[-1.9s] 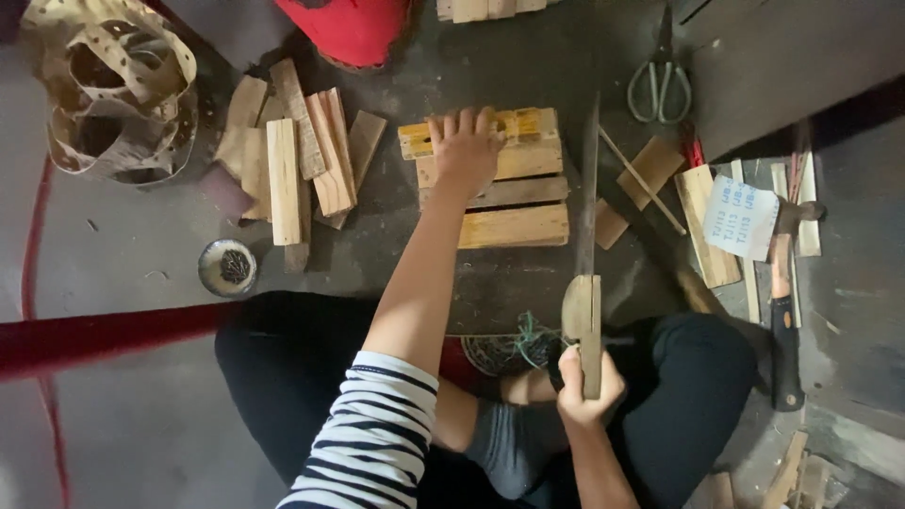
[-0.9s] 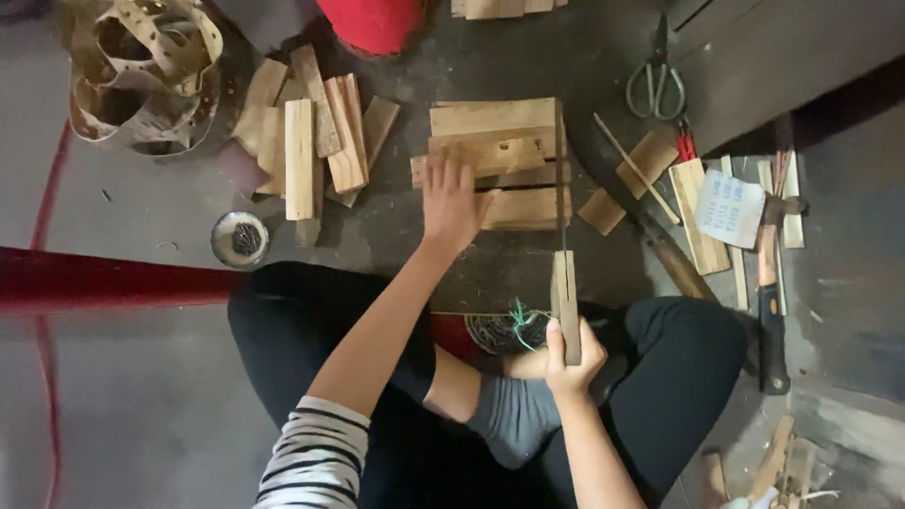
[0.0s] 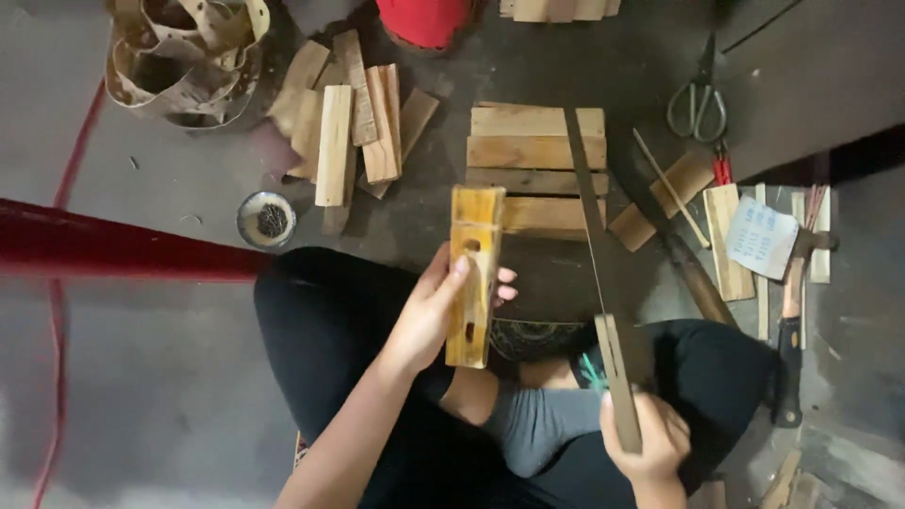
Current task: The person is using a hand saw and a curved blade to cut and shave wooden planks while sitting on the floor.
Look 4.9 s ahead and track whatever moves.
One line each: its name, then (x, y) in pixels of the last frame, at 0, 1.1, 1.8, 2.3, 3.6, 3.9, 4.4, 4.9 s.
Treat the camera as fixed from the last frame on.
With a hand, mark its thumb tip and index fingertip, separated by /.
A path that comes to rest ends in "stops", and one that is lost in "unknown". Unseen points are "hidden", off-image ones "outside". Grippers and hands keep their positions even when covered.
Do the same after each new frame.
yellow-stained wooden plank: (474, 276) (504, 133) (512, 113) stops
hand saw with wooden handle: (597, 276) (601, 219) (572, 208) (571, 209) (567, 204) (567, 202) (564, 204) (563, 189)
left hand: (463, 261)/(483, 245) (524, 143)/(524, 104) (539, 126)/(537, 89) (537, 127)/(529, 95) (537, 128)/(534, 94) (538, 127)/(534, 92) (532, 131)/(532, 96) (539, 128)/(534, 96)
right hand: (614, 394)/(622, 398) (586, 310)/(584, 336) (568, 325)/(570, 337) (568, 328)/(567, 334) (565, 317)/(564, 322) (561, 315)/(561, 322) (562, 315)/(561, 320) (557, 306)/(556, 309)

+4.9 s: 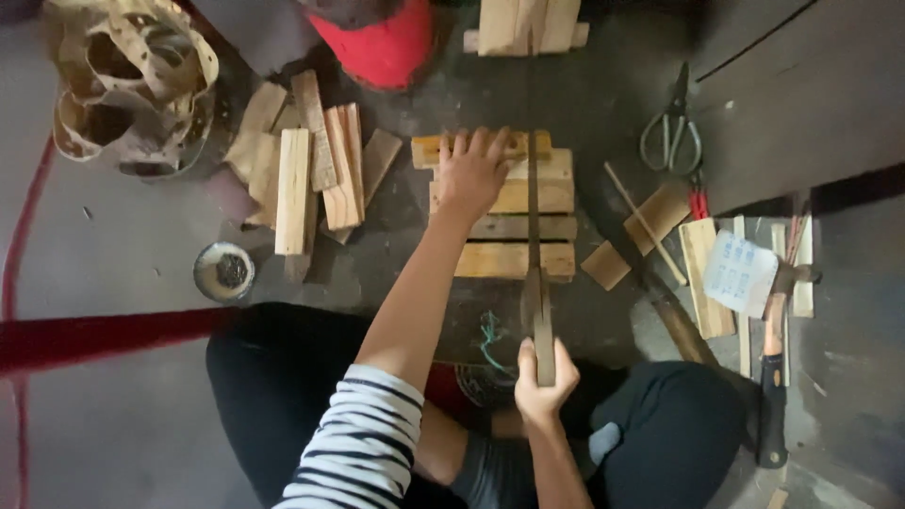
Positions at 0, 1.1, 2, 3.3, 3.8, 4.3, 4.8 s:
yellow-stained wooden plank: (481, 148) (483, 148) (481, 176) (499, 359) (484, 354) (471, 394) (444, 375)
hand saw with wooden handle: (533, 226) (538, 240) hidden (799, 369) (725, 371) stops
curved billhook blade with wooden handle: (648, 283) (648, 283) (648, 283) (648, 283) (648, 283) (693, 286) (748, 292)
left hand: (509, 161)/(503, 128) (510, 158)/(504, 124) (512, 190)/(509, 150) (497, 389)/(486, 340) (488, 379)/(474, 337) (447, 367)/(478, 350) (430, 349)/(455, 329)

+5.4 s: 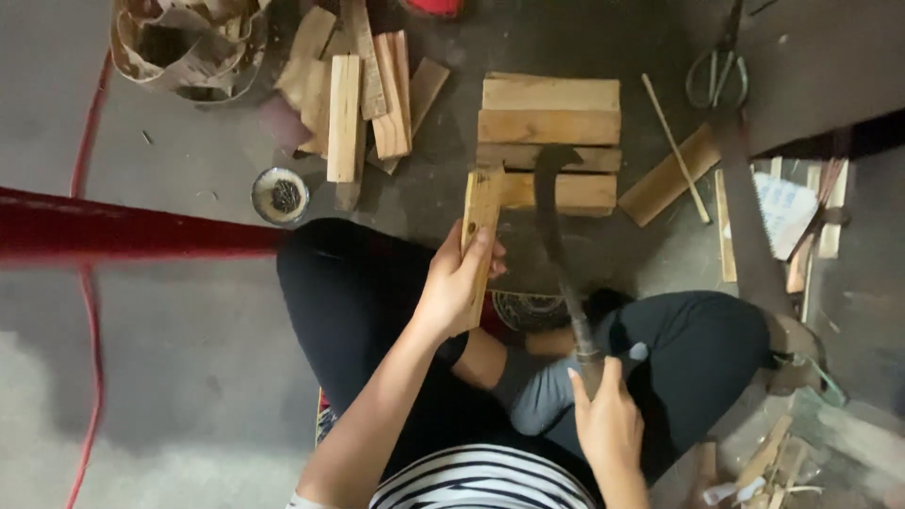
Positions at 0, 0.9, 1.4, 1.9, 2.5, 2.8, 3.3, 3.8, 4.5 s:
yellow-stained wooden plank: (477, 247) (460, 234) (491, 280) (486, 317) (484, 340) (488, 349) (497, 356) stops
curved billhook blade with wooden handle: (577, 318) (535, 307) (635, 363) (548, 370) (550, 383) (556, 385) (558, 394) (558, 399) (562, 404)
left hand: (482, 235)/(494, 229) (466, 246)/(465, 229) (500, 287)/(505, 246) (504, 330)/(505, 296) (508, 351)/(497, 321) (506, 361)/(500, 343) (519, 365)/(516, 346) (513, 365)/(513, 344) (521, 361)/(519, 345)
right hand: (571, 380)/(600, 372) (534, 345)/(553, 317) (600, 404)/(601, 395) (544, 395)/(559, 381) (533, 395)/(592, 332) (539, 398)/(594, 326) (545, 409)/(585, 333) (553, 417)/(590, 338) (556, 425)/(596, 343)

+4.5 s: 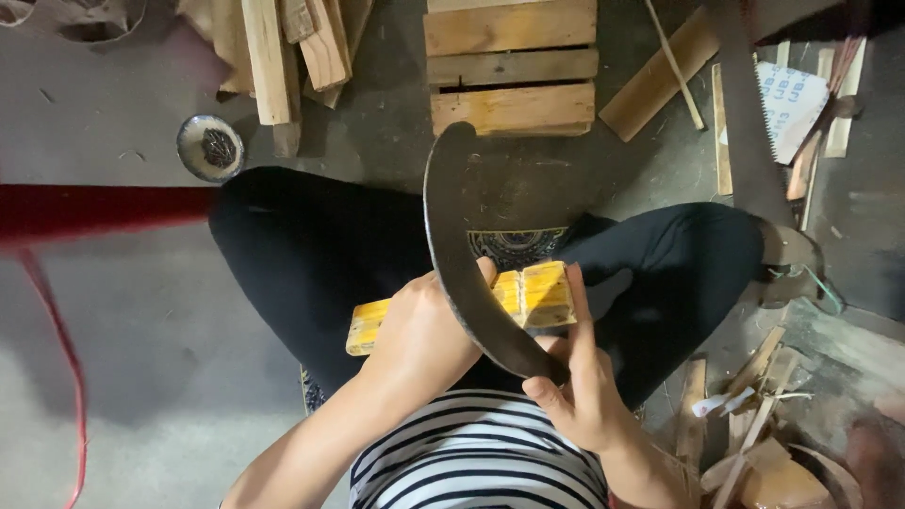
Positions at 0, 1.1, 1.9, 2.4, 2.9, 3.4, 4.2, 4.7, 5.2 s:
yellow-stained wooden plank: (461, 308) (461, 40) (449, 5) (459, 6) outside outside outside outside outside
curved billhook blade with wooden handle: (529, 358) (602, 227) (575, 143) (544, 103) stops
left hand: (490, 307)/(486, 289) (478, 29)/(483, 15) outside outside outside outside outside outside outside
right hand: (531, 373)/(574, 277) (583, 263)/(589, 215) (573, 159)/(549, 176) (546, 94)/(525, 119) (544, 93)/(531, 115) (543, 86)/(553, 101) (538, 103)/(551, 105) (534, 97)/(552, 104) (535, 88)/(550, 92)

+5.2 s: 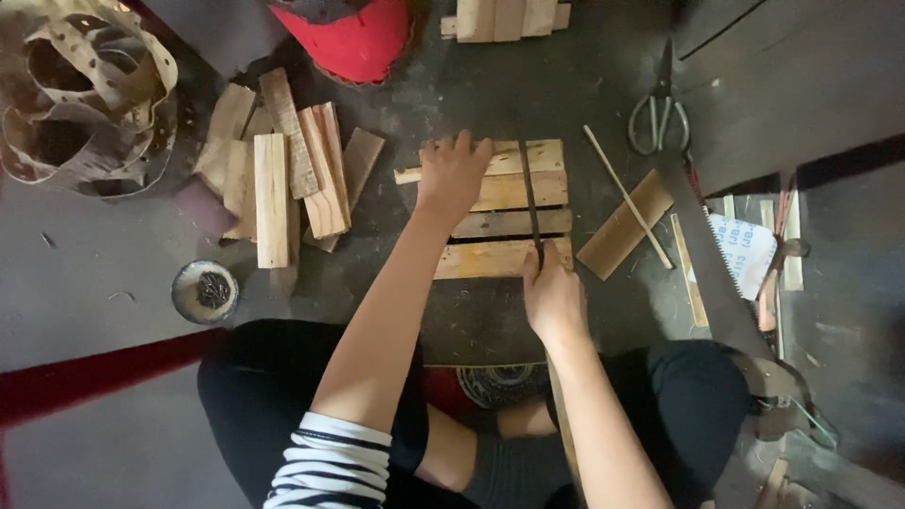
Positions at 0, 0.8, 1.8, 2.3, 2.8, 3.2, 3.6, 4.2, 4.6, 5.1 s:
yellow-stained wooden plank: (470, 164) (462, 165) (457, 341) (457, 347) (455, 346) (450, 342) (449, 341) (438, 339) (441, 348) (488, 420)
curved billhook blade with wooden handle: (540, 257) (559, 266) (562, 407) (540, 431) (549, 373) (542, 368) (532, 354) (540, 407) (515, 452) (593, 486)
left hand: (475, 156)/(475, 155) (479, 163)/(482, 146) (452, 362)/(458, 312) (472, 385)/(429, 319) (472, 385)/(428, 323) (482, 380)/(430, 320) (477, 375)/(431, 321) (471, 364)/(448, 347) (463, 368)/(442, 341) (495, 435)/(486, 422)
right hand: (534, 251)/(545, 247) (557, 267)/(547, 272) (561, 436)/(549, 442) (533, 450)/(540, 440) (536, 386)/(560, 375) (525, 372)/(551, 365) (508, 348)/(560, 311) (535, 427)/(547, 375) (495, 460)/(535, 395) outside/(609, 427)

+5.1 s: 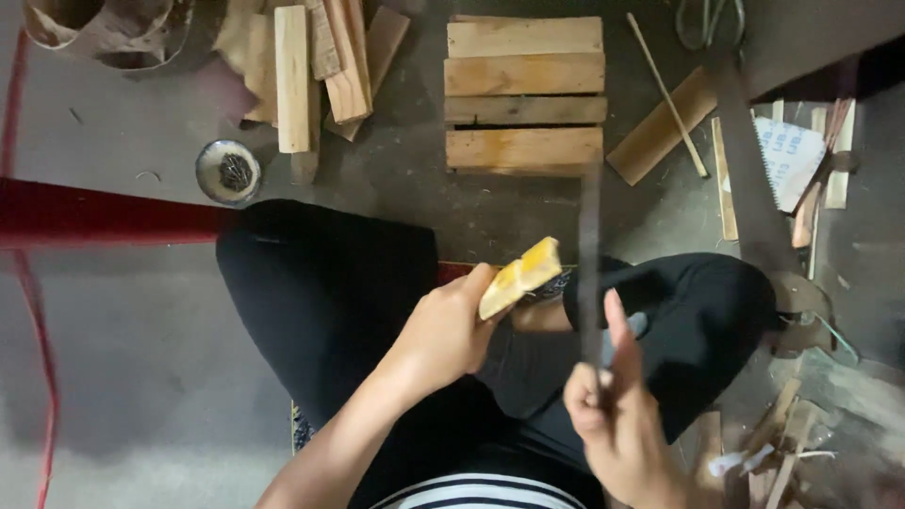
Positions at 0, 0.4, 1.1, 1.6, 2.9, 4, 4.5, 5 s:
yellow-stained wooden plank: (492, 297) (492, 322) (481, 322) (482, 326) (493, 300) (494, 272) (549, 277) (544, 232)
curved billhook blade with wooden handle: (594, 361) (548, 374) (548, 384) (544, 382) (563, 355) (583, 322) (662, 314) (683, 311)
left hand: (499, 311)/(491, 298) (495, 345)/(492, 330) (487, 342)/(487, 321) (488, 345)/(490, 322) (488, 306)/(493, 272) (478, 260)/(498, 235) (453, 298)/(435, 242) (456, 279)/(452, 269)
right hand: (587, 394)/(615, 308) (537, 377)/(602, 287) (540, 387)/(602, 293) (537, 387)/(590, 296) (559, 361)/(600, 273) (554, 321)/(563, 247) (630, 316)/(635, 233) (688, 278)/(692, 229)

